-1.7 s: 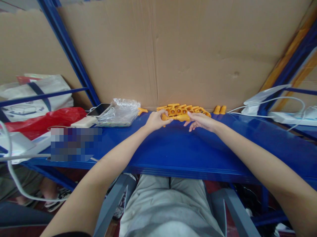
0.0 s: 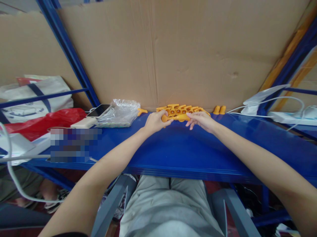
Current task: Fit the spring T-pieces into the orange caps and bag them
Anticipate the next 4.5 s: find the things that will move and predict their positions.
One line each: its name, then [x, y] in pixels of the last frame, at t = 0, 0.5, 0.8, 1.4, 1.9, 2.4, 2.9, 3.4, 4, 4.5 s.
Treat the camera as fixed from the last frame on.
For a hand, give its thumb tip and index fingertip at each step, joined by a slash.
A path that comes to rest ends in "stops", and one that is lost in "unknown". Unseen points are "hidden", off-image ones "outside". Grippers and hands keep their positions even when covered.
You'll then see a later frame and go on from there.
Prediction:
orange T-piece with cap: [177, 117] [177, 117] [183, 114] [184, 115] [184, 115] [184, 115] [185, 115] [185, 115] [188, 99] [173, 103]
orange spring T-piece: [142, 111] [142, 111] [142, 111] [142, 111] [142, 111] [146, 111] stops
left hand: [171, 120]/[166, 117] [172, 120]/[167, 115] [156, 113]/[156, 107] [145, 119]/[142, 117] [145, 119]/[141, 118] [147, 119]/[148, 121] [148, 118]/[146, 121] [148, 120]/[146, 119] [147, 116]/[147, 116] [147, 108]/[148, 108]
right hand: [183, 113]/[188, 120] [183, 111]/[186, 117] [191, 107]/[191, 110] [191, 107]/[193, 110] [189, 107]/[193, 111] [188, 107]/[192, 111] [189, 107]/[193, 111] [189, 105]/[194, 110] [188, 99]/[196, 97] [173, 105]/[174, 101]

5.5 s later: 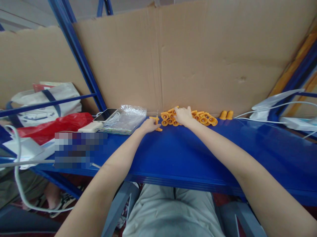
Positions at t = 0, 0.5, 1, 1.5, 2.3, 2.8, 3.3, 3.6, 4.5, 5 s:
orange spring T-piece: [157, 124] [157, 124] [158, 124] [158, 124] [158, 124] [159, 124] [159, 124] [159, 124] [161, 126] [164, 122]
orange cap: [230, 115] [230, 115] [229, 115] [227, 115] [225, 114] [223, 114] [225, 115] [226, 123] [221, 121] [223, 117]
left hand: [159, 125]/[155, 128] [160, 125]/[156, 128] [160, 126]/[156, 128] [160, 125]/[156, 128] [160, 126]/[156, 128] [160, 126]/[156, 128] [160, 126]/[156, 128] [160, 126]/[156, 128] [165, 129]/[160, 130] [167, 124]/[164, 125]
right hand: [176, 115]/[175, 111] [201, 106]/[203, 102] [224, 119]/[224, 112] [222, 117]/[221, 111] [223, 112]/[225, 110] [223, 112]/[223, 114] [225, 113]/[227, 114] [227, 119]/[227, 120] [216, 125]/[217, 124] [223, 121]/[223, 116]

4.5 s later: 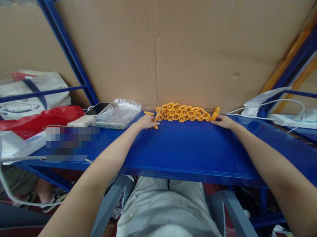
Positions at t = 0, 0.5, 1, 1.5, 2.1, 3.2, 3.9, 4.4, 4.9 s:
orange spring T-piece: [156, 120] [159, 117] [162, 119] [164, 119] [164, 119] stops
orange cap: [214, 117] [216, 113] [192, 114] [187, 119] [185, 118] stops
left hand: [159, 124]/[154, 125] [161, 119]/[159, 120] [164, 121]/[164, 118] [165, 121]/[164, 118] [167, 122]/[165, 119] [170, 121]/[166, 120] stops
right hand: [210, 121]/[211, 119] [216, 117]/[217, 112] [192, 118]/[194, 111] [188, 122]/[189, 117] [185, 122]/[187, 117] [184, 122]/[185, 115] [185, 111]/[188, 122] [184, 117]/[186, 120] [184, 121]/[183, 115]

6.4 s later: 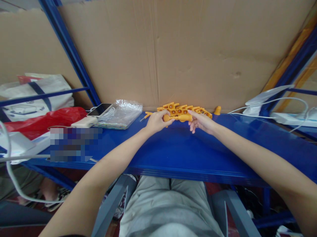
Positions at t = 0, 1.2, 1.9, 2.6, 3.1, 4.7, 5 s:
orange spring T-piece: [169, 118] [189, 98] [193, 100] [190, 105] stops
orange spring T-piece: [148, 115] [148, 115] [156, 122] stops
orange cap: [185, 118] [202, 101] [200, 104] [191, 107] stops
orange cap: [217, 111] [217, 111] [217, 111] [217, 111] [216, 110] [223, 119] [223, 119]
left hand: [173, 120]/[169, 117] [147, 120]/[148, 117] [155, 122]/[156, 124] [156, 121]/[157, 124] [156, 122]/[158, 124] [155, 120]/[157, 122] [153, 121]/[156, 119]
right hand: [185, 109]/[188, 122] [204, 96]/[207, 101] [194, 105]/[196, 102] [214, 100]/[213, 97] [216, 112]/[217, 108] [218, 116]/[223, 119] [218, 117]/[223, 119]

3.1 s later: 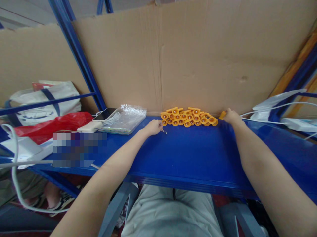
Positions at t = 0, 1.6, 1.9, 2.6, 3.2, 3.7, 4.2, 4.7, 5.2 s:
orange spring T-piece: [161, 128] [162, 128] [161, 127] [165, 127] [167, 123] [171, 122] [172, 123] stops
orange cap: [222, 115] [230, 125] [230, 124] [231, 123] [230, 117] [202, 121] [198, 122] [197, 122] [192, 123]
left hand: [160, 127]/[162, 129] [158, 125]/[161, 127] [157, 126]/[160, 124] [159, 128]/[162, 124] [163, 127]/[165, 122] [168, 126]/[169, 120] [169, 126]/[170, 121] [170, 126]/[171, 121] [173, 127]/[173, 122]
right hand: [222, 117]/[223, 112] [224, 121]/[229, 124] [223, 122]/[230, 124] [224, 125]/[230, 127] [227, 120]/[228, 117] [201, 121]/[197, 117] [198, 124]/[194, 118] [199, 122]/[194, 118] [193, 124]/[187, 119]

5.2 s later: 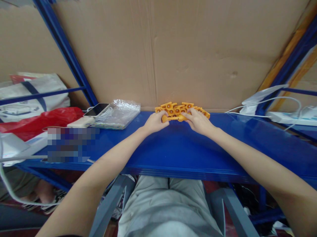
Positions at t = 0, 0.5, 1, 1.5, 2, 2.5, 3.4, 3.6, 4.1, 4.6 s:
right hand: [186, 119]/[180, 113] [183, 120]/[178, 114] [184, 120]/[177, 112] [182, 118]/[181, 112] [184, 115]/[181, 113] [184, 117]/[185, 114] [183, 120]/[184, 119] [184, 110]/[186, 124] [182, 115]/[185, 120] [182, 111]/[184, 121]

